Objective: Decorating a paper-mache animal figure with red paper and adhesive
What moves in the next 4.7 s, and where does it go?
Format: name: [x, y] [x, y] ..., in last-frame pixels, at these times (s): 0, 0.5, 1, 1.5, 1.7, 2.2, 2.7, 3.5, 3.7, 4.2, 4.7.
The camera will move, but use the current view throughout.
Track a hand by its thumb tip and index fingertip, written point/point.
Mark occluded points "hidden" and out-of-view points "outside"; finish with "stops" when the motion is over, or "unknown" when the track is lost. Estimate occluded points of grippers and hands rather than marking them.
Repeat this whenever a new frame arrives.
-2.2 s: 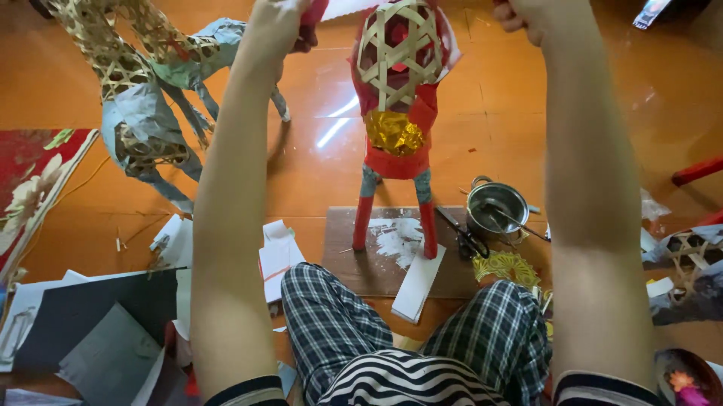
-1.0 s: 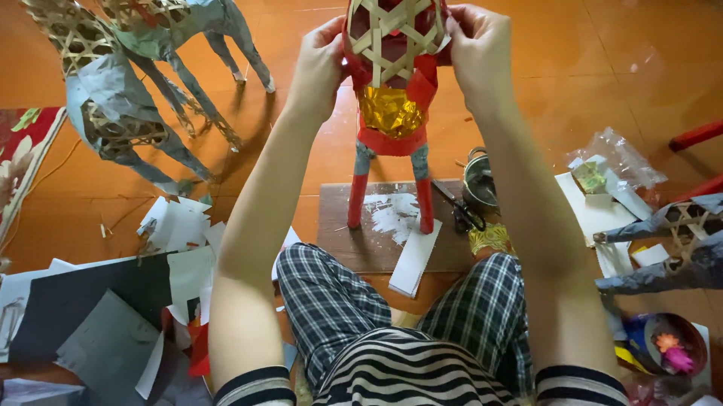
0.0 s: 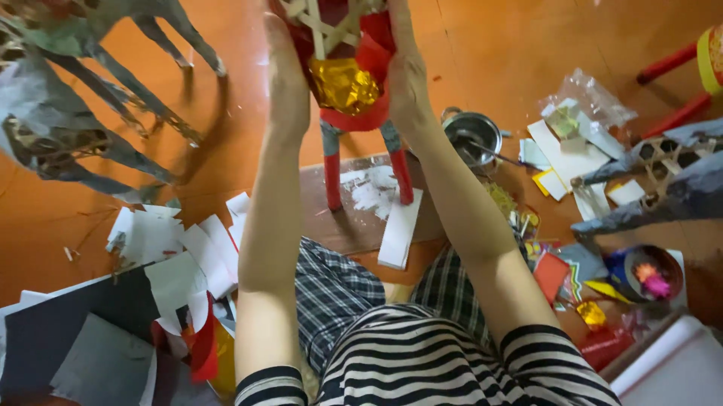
red paper strip with serrated edge: [400, 228] [400, 228] [400, 228] [413, 237] [417, 232] [430, 240] [415, 239] [353, 239] [350, 242] [342, 234] [343, 242]
thin glue brush stick: hidden hidden [479, 187] [454, 200] [452, 199] [460, 207] [458, 229] [376, 234] [387, 283] [386, 302] [364, 237]
left hand: [268, 29]/outside [343, 226]/[343, 227] [404, 288]/[383, 274] [387, 267]/[383, 265] [394, 268]/[383, 260] [383, 268]/[380, 259] [365, 271]/[364, 264] [375, 276]/[372, 273] [369, 275]/[370, 279] [366, 268]/[364, 275] [370, 277]/[372, 276]
right hand: [395, 56]/outside [417, 245]/[412, 237] [457, 219]/[459, 210] [468, 216]/[464, 214] [466, 224]/[462, 218] [465, 235]/[461, 228] [457, 240]/[458, 239] [395, 261]/[389, 247] [410, 305]/[402, 291] [417, 324]/[408, 316] [387, 260]/[376, 244]

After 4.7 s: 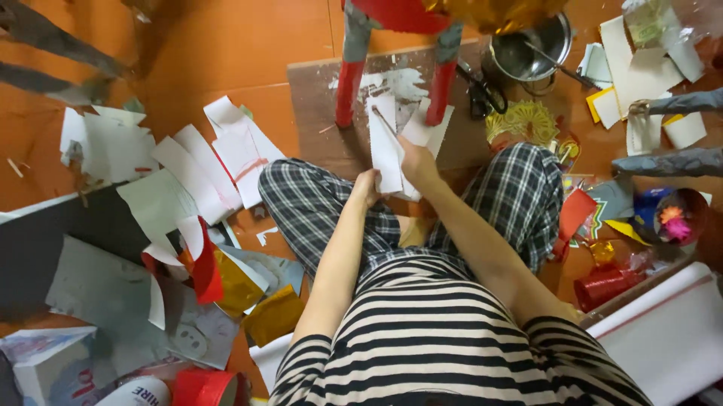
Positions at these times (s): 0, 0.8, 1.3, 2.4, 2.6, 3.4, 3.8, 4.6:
red paper strip with serrated edge: [385, 144] [391, 138] [395, 137] [392, 125] [392, 129] [398, 120] [408, 115] hidden
thin glue brush stick: [386, 125] [398, 124] [512, 92] [585, 43] stops
left hand: [386, 170]/[387, 169] [396, 159]/[390, 161] [397, 155]/[394, 157] [394, 144]/[385, 141] [392, 140]/[387, 134] [377, 124]/[390, 125] [376, 136]/[375, 118] unknown
right hand: [410, 154]/[398, 134] [414, 145]/[413, 131] [531, 114]/[529, 106] [528, 151]/[502, 127] [511, 178]/[482, 158] [408, 140]/[412, 137] [457, 110]/[454, 108] unknown

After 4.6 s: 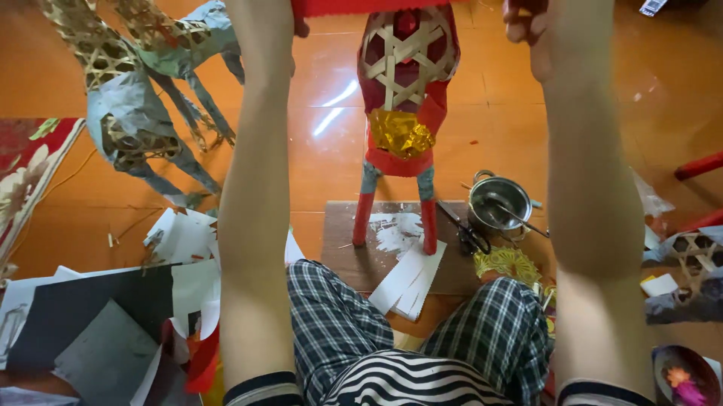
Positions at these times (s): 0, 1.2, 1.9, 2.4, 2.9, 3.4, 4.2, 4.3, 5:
red paper strip with serrated edge: [378, 6] [428, 16] [423, 15] [413, 11] [410, 11] hidden hidden hidden [433, 11]
short red paper strip with white back: hidden hidden hidden hidden hidden hidden [561, 354] [558, 361] [574, 365]
left hand: outside/[291, 3] outside/[312, 33] [354, 31]/[360, 47] [370, 41]/[363, 20] [382, 91]/[376, 65] [345, 106]/[356, 90] [366, 282]/[369, 282] [368, 285]/[371, 286] [377, 284]/[383, 287]
right hand: outside [501, 3]/[489, 18] [455, 22]/[434, 32] [448, 34]/[448, 12] [455, 68]/[431, 63] [473, 134]/[474, 114] [554, 371]/[581, 383] [553, 374]/[584, 382] [581, 387]/[597, 381]

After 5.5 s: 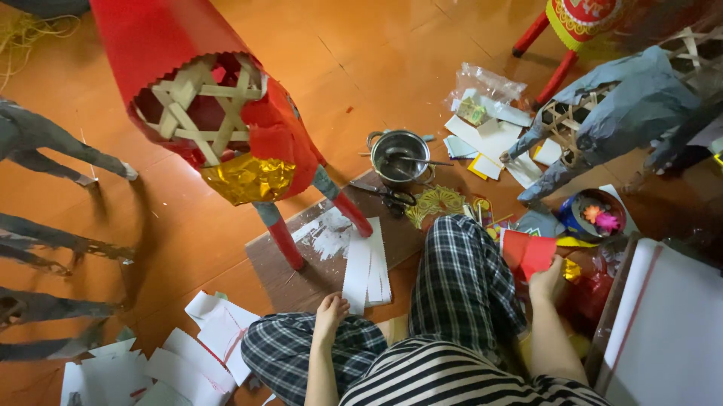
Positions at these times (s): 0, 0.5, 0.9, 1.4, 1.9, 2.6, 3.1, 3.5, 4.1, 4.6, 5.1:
short red paper strip with white back: [528, 253] [541, 258] [417, 245] [374, 252] [365, 281] [367, 267] [332, 293] [332, 296] [336, 289] [338, 281] [335, 278]
folded red paper piece: [514, 248] [531, 261] [414, 255] [386, 286] [485, 225] [517, 249] stops
thin glue brush stick: [418, 160] [418, 160] [418, 160] [418, 160] [418, 160] [418, 160] [418, 160] [418, 160] [330, 292] [327, 303] [339, 318]
left hand: [336, 294]/[344, 290] [336, 292]/[342, 289] [384, 263]/[393, 258] [385, 265]/[396, 273] [375, 280]/[365, 275] [369, 273]/[367, 264] [329, 297]/[325, 288] [334, 298]/[319, 281] [338, 291]/[334, 286] [339, 290]/[341, 291] [332, 291]/[334, 296]
right hand: [543, 268]/[548, 255] [546, 255]/[564, 243] [406, 243]/[414, 222] [381, 290]/[373, 248] [502, 224]/[507, 208] [431, 237]/[419, 234] [385, 171]/[391, 170] [420, 189]/[417, 186] [378, 299]/[372, 285] [377, 309]/[367, 296] [390, 328]/[384, 319]

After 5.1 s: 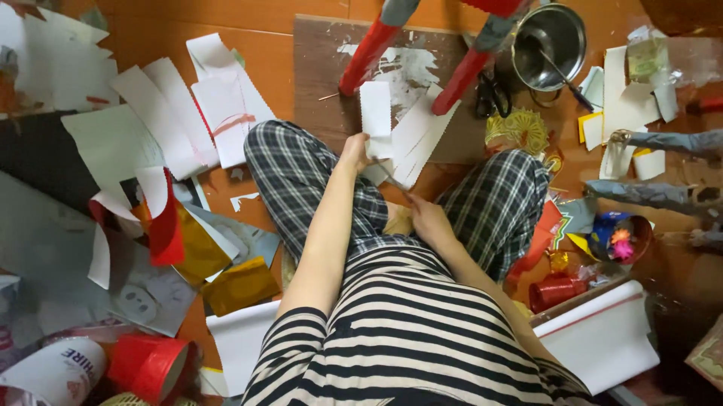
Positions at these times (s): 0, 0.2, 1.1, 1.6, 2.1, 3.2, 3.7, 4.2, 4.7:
short red paper strip with white back: [376, 118] [375, 125] [372, 120] [377, 116] [374, 125] [419, 87] outside outside outside
thin glue brush stick: [391, 178] [414, 148] [393, 115] [409, 117] [531, 79] [565, 55] stops
left hand: [369, 131]/[360, 134] [370, 135]/[361, 137] [376, 131]/[368, 132] [395, 154]/[391, 143] [392, 133]/[386, 129] [421, 131]/[427, 122] unknown
right hand: [415, 211]/[408, 197] [430, 183]/[423, 159] [410, 147]/[401, 124] [423, 145]/[420, 132] [526, 122]/[536, 103] [562, 155]/[558, 148] unknown

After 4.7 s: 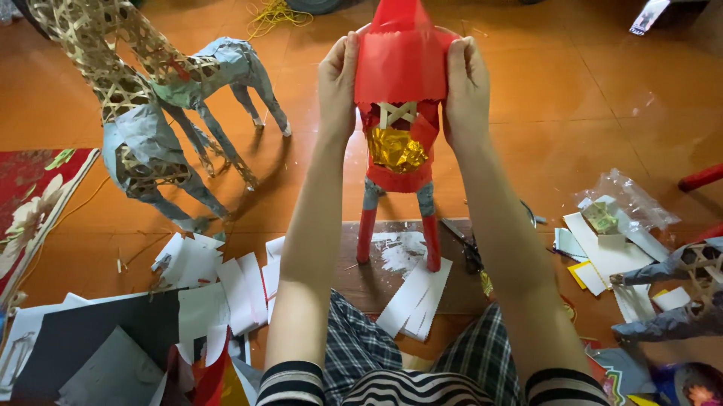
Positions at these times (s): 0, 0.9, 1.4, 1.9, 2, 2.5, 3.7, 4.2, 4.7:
short red paper strip with white back: [401, 68] [408, 66] hidden hidden hidden [369, 134] hidden hidden hidden
serrated paper strip with white back: [404, 300] [404, 300] [404, 300] [423, 290] [423, 292] [413, 304] [399, 309] [398, 306] [401, 312]
thin glue brush stick: [530, 240] [530, 240] [530, 240] [530, 240] [530, 240] [511, 234] [398, 289] [424, 352] [420, 312]
left hand: [353, 38]/[377, 30] [382, 108]/[365, 77] [351, 133]/[366, 133] [413, 314]/[396, 301] [412, 319]/[397, 305] [408, 322]/[405, 316] [400, 329]/[398, 326] [390, 323]/[395, 331] [397, 328]/[394, 335]
right hand: [458, 43]/[432, 34] [449, 74]/[448, 36] [463, 130]/[453, 118] [435, 316]/[433, 298] [456, 286]/[459, 273] [513, 249]/[516, 253] [408, 297]/[424, 308] [448, 373]/[441, 364] [443, 337]/[432, 322]

